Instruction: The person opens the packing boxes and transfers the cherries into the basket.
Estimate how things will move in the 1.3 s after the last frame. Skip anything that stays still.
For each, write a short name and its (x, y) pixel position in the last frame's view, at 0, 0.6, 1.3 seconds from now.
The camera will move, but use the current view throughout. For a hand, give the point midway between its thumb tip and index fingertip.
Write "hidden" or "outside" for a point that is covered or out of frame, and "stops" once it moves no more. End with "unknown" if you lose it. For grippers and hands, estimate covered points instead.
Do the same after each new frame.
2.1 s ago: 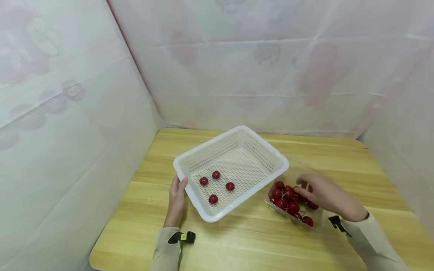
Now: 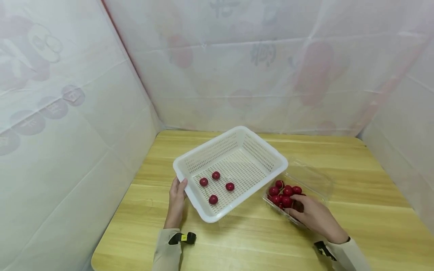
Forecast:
right hand: (293, 208) (306, 192) unknown

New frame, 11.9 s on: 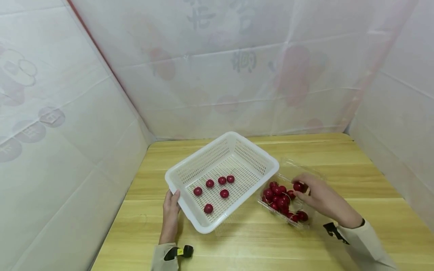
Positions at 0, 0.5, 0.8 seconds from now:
red cherry: (300, 187) (282, 152) hidden
right hand: (297, 190) (280, 153) unknown

